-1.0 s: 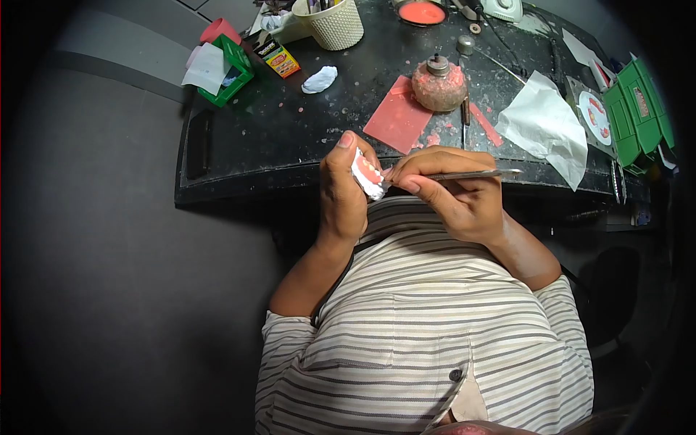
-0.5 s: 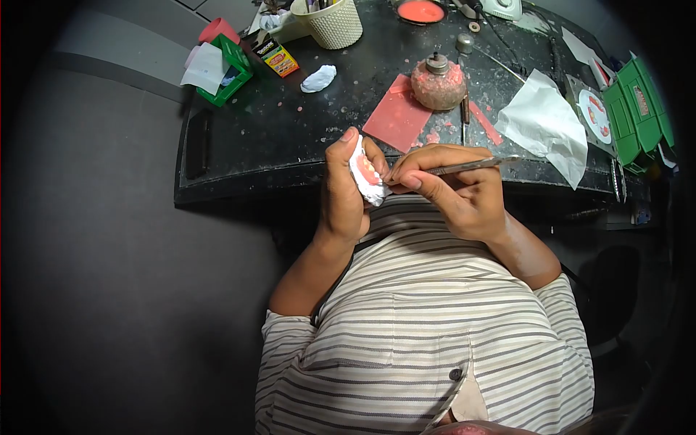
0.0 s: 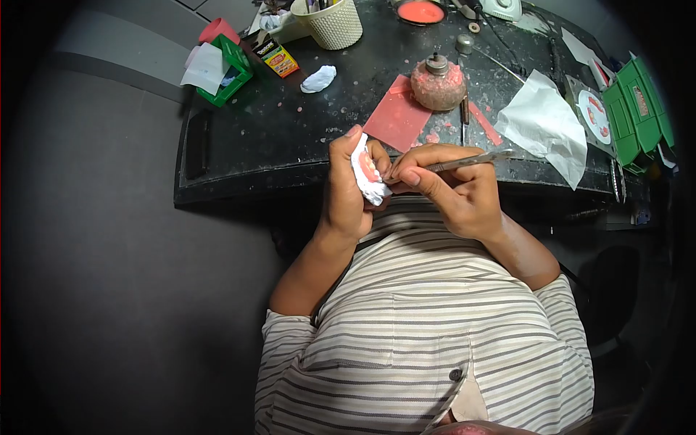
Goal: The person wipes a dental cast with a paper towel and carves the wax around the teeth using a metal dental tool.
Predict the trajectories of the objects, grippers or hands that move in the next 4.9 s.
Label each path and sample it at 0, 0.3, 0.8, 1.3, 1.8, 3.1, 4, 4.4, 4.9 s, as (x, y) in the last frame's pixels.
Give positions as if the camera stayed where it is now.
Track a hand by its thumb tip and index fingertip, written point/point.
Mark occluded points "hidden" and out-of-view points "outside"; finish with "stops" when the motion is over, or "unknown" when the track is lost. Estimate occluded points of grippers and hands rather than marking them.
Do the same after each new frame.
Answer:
white dental cast with pink wax and teeth: (370, 171) (368, 167) (367, 164) (365, 161) (363, 167) (391, 164) (371, 184) stops
metal wax carving tool: (450, 165) (445, 158) (446, 155) (447, 162) (457, 140) (476, 180) (462, 216) stops
left hand: (343, 125)/(376, 172) (333, 123)/(374, 166) (331, 125)/(373, 161) (325, 125)/(367, 157) (336, 116)/(381, 174) (369, 161)/(405, 163) (386, 206)/(382, 186) (384, 204)/(380, 188) (374, 200)/(381, 186)
right hand: (410, 177)/(399, 175) (406, 167)/(396, 164) (415, 160)/(401, 156) (404, 167)/(398, 165) (448, 144)/(424, 135) (438, 167)/(444, 138) (426, 238)/(416, 198) (419, 222)/(413, 195) (422, 219)/(418, 191)

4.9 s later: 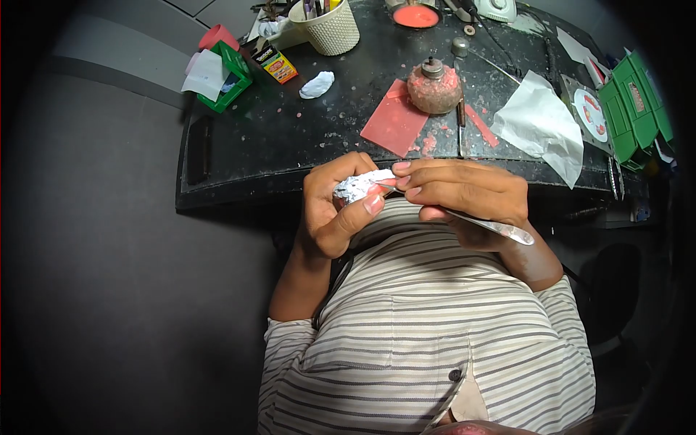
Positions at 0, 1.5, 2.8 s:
white dental cast with pink wax and teeth: (365, 185) (373, 168) (379, 161)
metal wax carving tool: (456, 214) (476, 196) (487, 169)
left hand: (372, 203)/(379, 189) (369, 179)/(392, 170) (359, 159)/(388, 170)
right hand: (418, 220)/(414, 193) (429, 189)/(428, 172) (457, 155)/(449, 143)

